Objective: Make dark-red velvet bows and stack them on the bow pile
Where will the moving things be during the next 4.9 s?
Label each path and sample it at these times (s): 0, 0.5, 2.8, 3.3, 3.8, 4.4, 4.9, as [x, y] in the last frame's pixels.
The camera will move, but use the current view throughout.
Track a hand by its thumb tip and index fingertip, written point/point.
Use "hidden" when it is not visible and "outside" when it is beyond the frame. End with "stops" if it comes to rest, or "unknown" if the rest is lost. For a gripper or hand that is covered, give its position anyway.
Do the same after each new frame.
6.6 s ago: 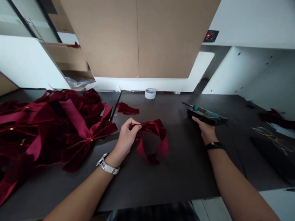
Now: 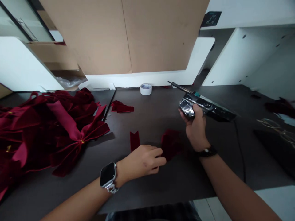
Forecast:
dark-red velvet bow with a gold tie: [83, 142] [83, 142] [75, 135] outside [146, 143] stops
short dark-red velvet strip: hidden hidden hidden hidden hidden [125, 109] [135, 115]
left hand: [161, 162]/[159, 165] [157, 169]/[165, 161] [77, 145]/[77, 139] unknown

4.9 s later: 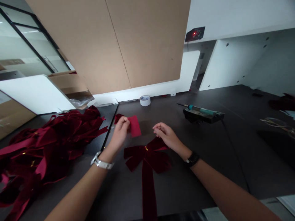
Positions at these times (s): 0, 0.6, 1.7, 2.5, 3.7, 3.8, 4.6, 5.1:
short dark-red velvet strip: [134, 126] [141, 152] [146, 140] [146, 139] [147, 139] [148, 138] [148, 136] [158, 127]
left hand: [127, 120]/[127, 123] [146, 142]/[147, 145] [145, 142]/[143, 143] [146, 143]/[147, 140] [145, 140]/[145, 141] [146, 139]/[145, 141] [145, 138]/[143, 142] [149, 158]/[147, 148]
right hand: [155, 130]/[154, 130] [146, 149]/[144, 150] [149, 139]/[152, 139] [150, 139]/[150, 137] [151, 137]/[153, 137] [150, 137]/[152, 135] [145, 140]/[144, 137] [156, 130]/[155, 130]

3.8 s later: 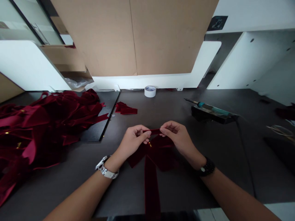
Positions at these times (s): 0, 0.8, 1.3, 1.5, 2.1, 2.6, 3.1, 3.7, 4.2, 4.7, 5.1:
dark-red velvet bow with a gold tie: [150, 145] [150, 145] [150, 146] [150, 143] [152, 146] [152, 141] [153, 145] [151, 142] [151, 140] [153, 141] [157, 144]
short dark-red velvet strip: [155, 132] [156, 129] [169, 121] [162, 130] [160, 131] [162, 133] [159, 137] [154, 135] [156, 132] [156, 131] [155, 134]
left hand: [152, 133]/[150, 134] [152, 131]/[149, 136] [153, 152]/[151, 142] [150, 147]/[151, 142] [154, 145]/[151, 136] [151, 147]/[152, 140] [158, 150]/[156, 141] [154, 147]/[152, 138] [153, 143]/[150, 134] [154, 143]/[155, 134] [156, 149]/[160, 143]
right hand: [158, 131]/[160, 129] [153, 134]/[151, 130] [166, 124]/[164, 124] [161, 134]/[158, 130] [158, 135]/[156, 134] [160, 140]/[158, 139] [157, 147]/[156, 146] [154, 139]/[153, 141] [155, 135]/[156, 138] [155, 135]/[158, 135] [156, 137]/[155, 132]

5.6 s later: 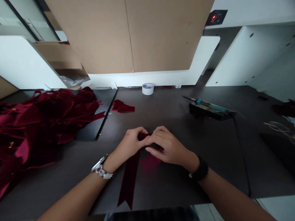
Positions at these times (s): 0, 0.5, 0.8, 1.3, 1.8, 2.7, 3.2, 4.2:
left hand: [149, 137]/[148, 138] [149, 134]/[145, 139] [150, 135]/[146, 139] [151, 137]/[146, 139] [153, 137]/[147, 139] [153, 131]/[147, 136] stops
right hand: [148, 146]/[148, 146] [150, 142]/[144, 142] [148, 142]/[146, 145] [147, 142]/[146, 144] [148, 141]/[148, 145] [153, 131]/[153, 135] [153, 131]/[156, 133] [151, 131]/[156, 135]

